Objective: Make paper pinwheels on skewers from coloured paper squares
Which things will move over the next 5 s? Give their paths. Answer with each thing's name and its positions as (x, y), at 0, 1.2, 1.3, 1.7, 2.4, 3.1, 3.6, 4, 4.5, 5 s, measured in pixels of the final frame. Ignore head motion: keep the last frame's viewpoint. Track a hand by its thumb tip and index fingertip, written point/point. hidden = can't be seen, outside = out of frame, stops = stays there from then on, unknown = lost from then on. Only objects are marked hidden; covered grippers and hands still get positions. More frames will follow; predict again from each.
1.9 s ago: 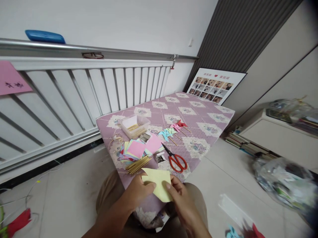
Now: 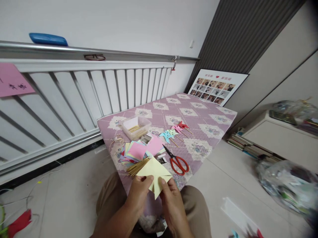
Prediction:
yellow paper square: (155, 175) (152, 173) (152, 173) (153, 174) (154, 174) (157, 181) (158, 180) (162, 173) (161, 175) (159, 174)
left hand: (156, 175)/(156, 172) (154, 175)/(156, 171) (154, 176)/(156, 171) (153, 177)/(156, 172) (155, 177)/(157, 174) (151, 181)/(152, 187) (149, 181)/(153, 182) (146, 167)/(147, 164) (159, 175)/(159, 174) (157, 172)/(157, 171)
right hand: (162, 178)/(160, 175) (158, 182)/(158, 189) (158, 181)/(158, 189) (157, 179)/(158, 187) (158, 179)/(159, 188) (165, 176)/(161, 171) (152, 180)/(150, 175) (159, 173)/(157, 169) stops

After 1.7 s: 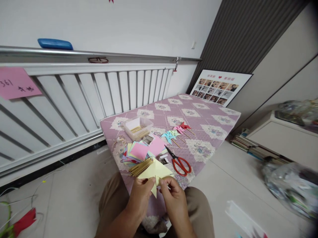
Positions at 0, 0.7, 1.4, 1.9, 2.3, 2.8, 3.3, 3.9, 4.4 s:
yellow paper square: (156, 174) (156, 174) (160, 181) (160, 180) (164, 173) (163, 175) (161, 174) (156, 170) (157, 173)
left hand: (156, 177)/(158, 172) (157, 177)/(160, 174) (153, 181)/(155, 187) (152, 181)/(156, 182) (148, 167)/(149, 164) (162, 175)/(162, 174) (159, 172)/(159, 171) (154, 168)/(155, 165) (156, 172)/(157, 170)
right hand: (160, 179)/(161, 187) (160, 179)/(161, 188) (167, 176)/(163, 171) (155, 180)/(152, 175) (161, 173)/(159, 169) (161, 175)/(158, 169) (161, 175)/(158, 168) (159, 189)/(155, 179) (161, 181)/(159, 186)

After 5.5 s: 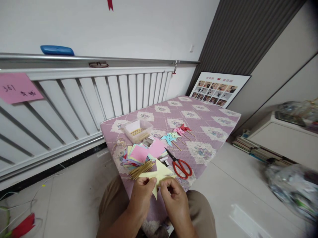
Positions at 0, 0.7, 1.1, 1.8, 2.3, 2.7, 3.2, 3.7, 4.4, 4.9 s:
yellow paper square: (158, 177) (154, 176) (149, 180) (152, 184) (152, 184) (151, 181) (151, 186) (150, 202) (150, 187) (151, 182)
left hand: (156, 177)/(157, 180) (149, 175)/(150, 178) (145, 179)/(149, 179) (146, 182)/(149, 183) (148, 182)/(149, 186) (148, 181)/(150, 184) (151, 186)/(151, 188) (152, 201)/(152, 203) (151, 185)/(150, 184) (151, 181)/(151, 182)
right hand: (162, 181)/(162, 189) (173, 181)/(172, 180) (165, 189)/(159, 183) (155, 184)/(158, 192) (156, 182)/(158, 188) (155, 180)/(157, 180) (153, 184)/(158, 163) (154, 203)/(155, 181) (165, 177)/(163, 173) (165, 163)/(166, 164)

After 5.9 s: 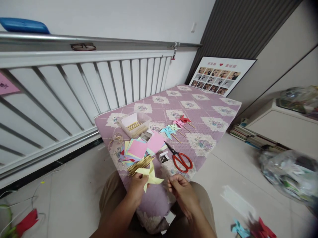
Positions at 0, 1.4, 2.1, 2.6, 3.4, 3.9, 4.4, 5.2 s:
yellow paper square: (150, 177) (155, 187) (155, 188) (155, 187) (156, 188) (156, 188) (155, 189) (159, 191)
left hand: (149, 175)/(150, 174) (155, 192)/(160, 192) (155, 193)/(160, 197) (154, 193)/(160, 196) (154, 195)/(160, 197) (154, 195)/(159, 197) (154, 195)/(160, 196) (153, 194)/(160, 194)
right hand: (169, 176)/(171, 182) (159, 196)/(157, 200) (161, 196)/(160, 201) (163, 195)/(161, 199) (160, 197)/(160, 204) (160, 197)/(160, 205) (159, 197)/(160, 205) (160, 198)/(166, 181)

